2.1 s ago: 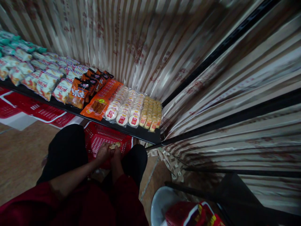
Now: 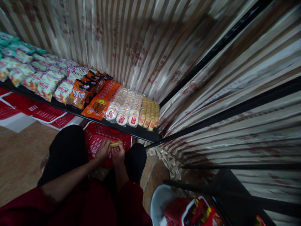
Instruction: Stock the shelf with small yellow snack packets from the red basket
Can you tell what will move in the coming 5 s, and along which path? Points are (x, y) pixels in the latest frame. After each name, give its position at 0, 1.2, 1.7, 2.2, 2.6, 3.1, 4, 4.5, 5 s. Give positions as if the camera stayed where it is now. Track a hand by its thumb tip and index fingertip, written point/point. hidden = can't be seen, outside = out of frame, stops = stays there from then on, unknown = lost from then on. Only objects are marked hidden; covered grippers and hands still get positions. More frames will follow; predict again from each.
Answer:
small yellow snack packet: (115, 144) (128, 141) (135, 139) (141, 137) (147, 137) (155, 133) (159, 126) stops
left hand: (109, 148)/(112, 146) (121, 141)/(123, 139) (129, 139)/(133, 137) (137, 135)/(140, 134) (144, 134)/(147, 133) (148, 134)/(155, 127) (149, 135)/(155, 131) stops
right hand: (119, 143)/(117, 143) (129, 145)/(131, 141) (136, 143)/(139, 140) (140, 141)/(143, 138) (146, 139)/(149, 136) (154, 137)/(157, 134) (158, 130)/(162, 127) stops

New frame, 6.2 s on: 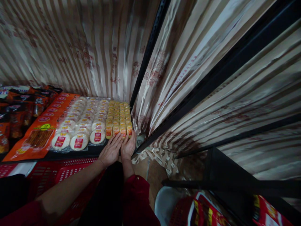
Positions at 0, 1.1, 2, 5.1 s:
left hand: (118, 149)/(125, 139) (118, 149)/(124, 139) (107, 164)/(118, 154) (63, 185)/(73, 180)
right hand: (129, 137)/(132, 130) (129, 138)/(130, 131) (130, 140)/(131, 131) (79, 168)/(78, 169)

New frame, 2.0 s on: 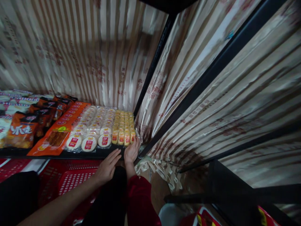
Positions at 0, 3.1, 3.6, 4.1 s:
left hand: (112, 164)/(122, 156) (71, 183)/(78, 180) (67, 182)/(72, 175) (72, 175)/(72, 166)
right hand: (132, 145)/(134, 137) (85, 168)/(83, 169) (84, 179)/(85, 174) (84, 179)/(88, 171)

